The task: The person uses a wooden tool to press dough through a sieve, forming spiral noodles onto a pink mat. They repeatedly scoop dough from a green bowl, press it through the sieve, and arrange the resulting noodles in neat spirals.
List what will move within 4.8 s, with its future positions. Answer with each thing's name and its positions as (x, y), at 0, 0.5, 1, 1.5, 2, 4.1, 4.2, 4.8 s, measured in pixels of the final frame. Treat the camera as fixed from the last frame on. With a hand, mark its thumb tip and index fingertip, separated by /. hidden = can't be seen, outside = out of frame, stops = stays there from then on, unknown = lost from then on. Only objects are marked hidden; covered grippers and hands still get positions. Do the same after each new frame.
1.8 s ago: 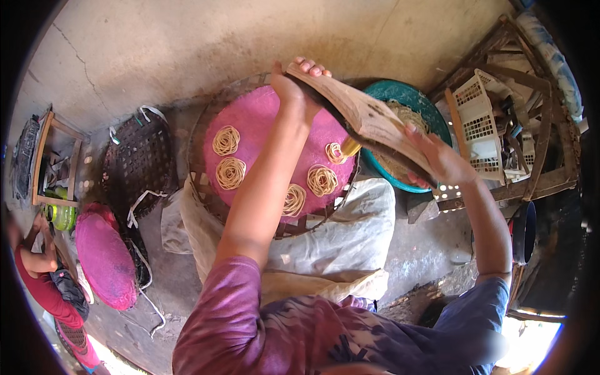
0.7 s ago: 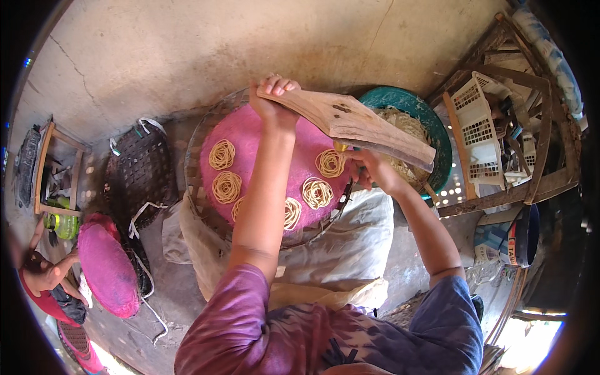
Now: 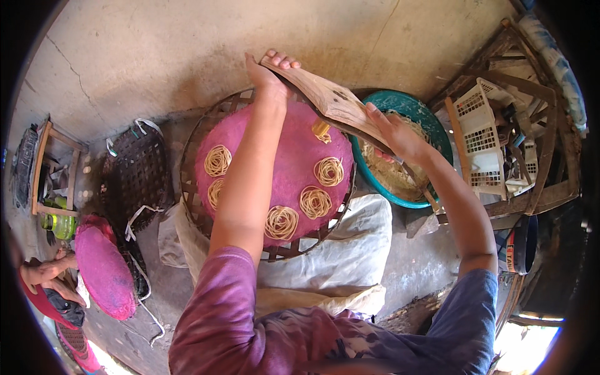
light wooden press plunger: (336, 99) (334, 102) (350, 112) (303, 93) (219, 316) (310, 291) (329, 294) (447, 232)
dark-handled sieve with brass cylinder: (323, 124) (323, 126) (343, 136) (287, 192) (189, 290) (313, 277) (315, 272) (190, 234)
left hand: (245, 57)/(269, 57) (239, 56)/(262, 57) (261, 68)/(273, 76) (176, 54)/(188, 67) (85, 259)/(131, 302) (332, 280)/(350, 270) (331, 287)/(348, 276) (229, 243)/(227, 221)
right hand: (370, 105)/(376, 147) (371, 107)/(380, 148) (396, 104)/(353, 130) (342, 133)/(326, 116) (352, 143)/(351, 137) (291, 329)/(249, 261) (294, 356)/(236, 303) (542, 176)/(537, 155)

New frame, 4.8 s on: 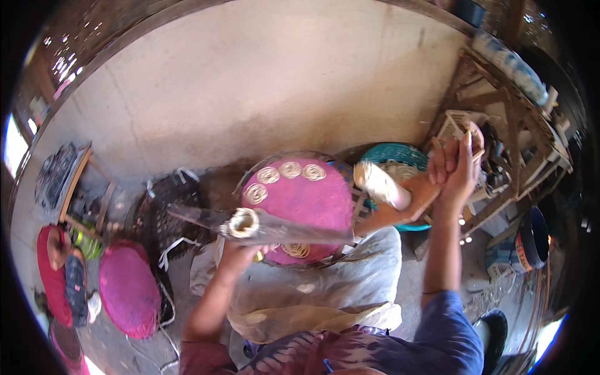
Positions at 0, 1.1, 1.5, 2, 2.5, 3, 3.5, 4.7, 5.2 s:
light wooden press plunger: (412, 197) (263, 189) (217, 186) (208, 216) (182, 242) (190, 242) (186, 242) (189, 235) (268, 269)
dark-handled sieve with brass cylinder: (246, 226) (250, 201) (276, 204) (294, 214) (225, 206) (247, 225) (257, 222) (258, 209) (164, 216)
wooden dough spatula: hidden (408, 204) (404, 201) (339, 203) (283, 217) (268, 216) (278, 240) (286, 197) (416, 220)
left hand: (273, 234)/(273, 218) (252, 194)/(244, 181) (276, 195)/(267, 186) (283, 203)/(277, 196) (230, 207)/(220, 193) (252, 215)/(247, 201) (246, 212)/(243, 202) (246, 201)/(242, 195) (179, 221)/(183, 214)
right hand: (462, 138)/(456, 130) (412, 211)/(406, 203) (424, 214)/(420, 209) (379, 202)/(370, 194) (356, 226)/(340, 207) (359, 213)/(338, 197) (327, 242)/(306, 227) (329, 232)/(318, 226) (368, 228)/(343, 227)

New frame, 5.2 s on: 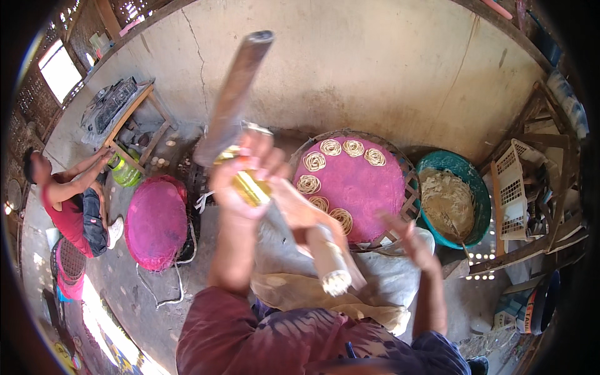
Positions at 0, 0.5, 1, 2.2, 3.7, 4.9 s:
light wooden press plunger: (314, 234) (437, 213) (441, 208) (394, 226) (386, 266) (407, 186)
dark-handled sieve with brass cylinder: (225, 155) (339, 224) (345, 240) (346, 245) (357, 267) (382, 204)
left hand: (240, 163)/(245, 158) (337, 207)/(341, 192) (352, 229)/(358, 210) (350, 263)/(358, 252) (356, 293)/(379, 266) (338, 128)/(357, 124)
right hand: (413, 227)/(390, 219) (441, 239)/(413, 216) (414, 246)/(432, 201) (381, 277)/(410, 202) (420, 304)/(382, 301) (429, 196)/(413, 222)

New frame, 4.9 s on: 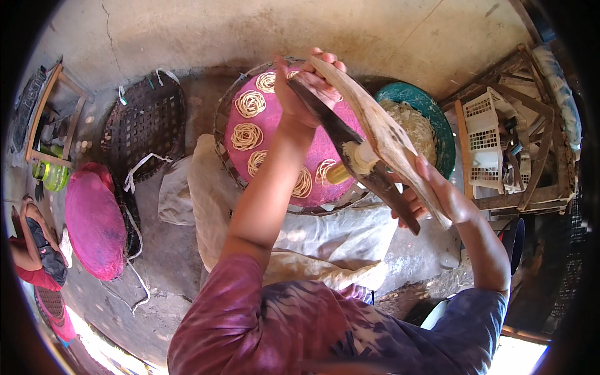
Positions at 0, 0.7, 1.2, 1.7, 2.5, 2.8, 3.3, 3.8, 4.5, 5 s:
light wooden press plunger: (386, 136) (387, 147) (371, 145) (402, 118) (397, 106) (401, 121) (380, 112) (368, 94) (350, 87) (357, 109)
dark-handled sieve with brass cylinder: (354, 159) (361, 165) (351, 163) (363, 130) (375, 120) (383, 138) (364, 130) (342, 116) (331, 108) (338, 129)
left hand: (282, 57)/(311, 51) (295, 63)/(319, 65) (282, 71)/(289, 72) (287, 20)/(326, 24) (306, 27)/(336, 29) (319, 44)/(344, 50) (293, 50)/(304, 51) (249, 31)/(284, 29) (246, 37)/(275, 31) (261, 52)/(279, 54)
right hand: (419, 153)/(390, 177) (432, 158)/(390, 179) (386, 167)/(354, 173) (439, 129)/(389, 150) (428, 122)/(405, 152) (432, 139)/(409, 163) (390, 138)/(364, 146) (412, 113)/(381, 145) (389, 102)/(391, 153) (402, 107)/(368, 138)

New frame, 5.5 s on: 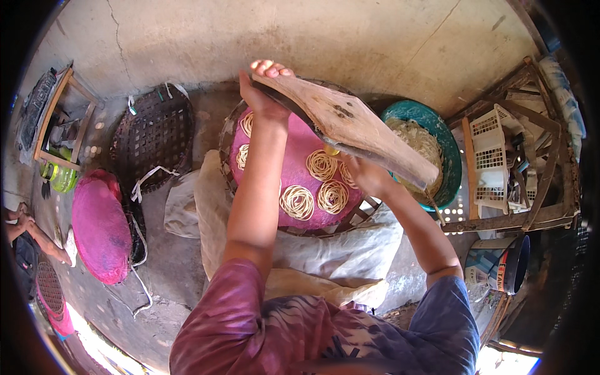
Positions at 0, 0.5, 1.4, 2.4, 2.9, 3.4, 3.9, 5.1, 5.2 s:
light wooden press plunger: (345, 117) (306, 119) (308, 117) (305, 88) (308, 93) (307, 95) (275, 88) (409, 321) (427, 313)
dark-handled sieve with brass cylinder: (333, 145) (296, 145) (298, 142) (292, 114) (297, 117) (307, 121) hidden (300, 267) (297, 270)
left hand: (239, 66)/(249, 69) (211, 82)/(234, 75) (213, 80)/(229, 80) (208, 59)/(225, 58) (215, 61)/(230, 63) (222, 65)/(228, 71) (151, 39)/(158, 53) (311, 284)/(311, 268) (303, 274)/(302, 259)
right hand: (370, 136)/(344, 145) (342, 127)/(340, 153) (346, 126)/(352, 151) (336, 85)/(352, 127) (341, 91)/(354, 130) (333, 87)/(304, 114) (307, 102)/(294, 90) (363, 319)/(384, 287) (430, 294)/(449, 252)

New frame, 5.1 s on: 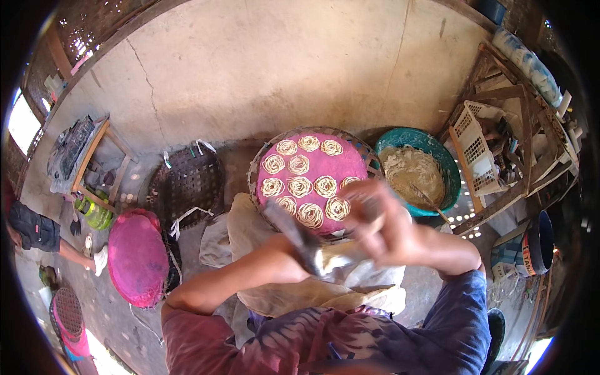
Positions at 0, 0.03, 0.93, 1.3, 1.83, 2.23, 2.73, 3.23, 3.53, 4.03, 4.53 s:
light wooden press plunger: (370, 230) (385, 225) (251, 112) (259, 121) (270, 139) (241, 164) (220, 178) (220, 175) (210, 165) (331, 233) (397, 194)
dark-handled sieve with brass cylinder: (311, 253) (309, 256) (292, 140) (301, 148) (333, 168) (326, 171) (289, 160) (290, 148) (270, 145) (268, 174) (322, 221)
wooden dough spatula: (430, 203) (430, 203) (435, 193) (416, 192) (412, 184) (352, 168) (304, 131) (323, 166) (379, 152) (429, 193) (429, 193)
left hand: (322, 265)/(321, 255) (314, 258)/(313, 248) (293, 137)/(292, 113) (302, 141)/(301, 129) (331, 159)/(333, 147) (320, 170)/(319, 159) (286, 162)/(280, 151) (284, 153)/(280, 140) (271, 148)/(266, 136) (272, 172)/(273, 170) (334, 231)/(339, 212)
right hand: (336, 231)/(336, 196) (377, 206)/(376, 174) (438, 196)/(437, 194) (421, 198)/(417, 195) (437, 194)/(431, 197) (375, 186)/(364, 171) (347, 182)/(333, 144) (338, 191)/(334, 176) (391, 190)/(389, 182) (355, 211)/(307, 229) (382, 229)/(395, 171)

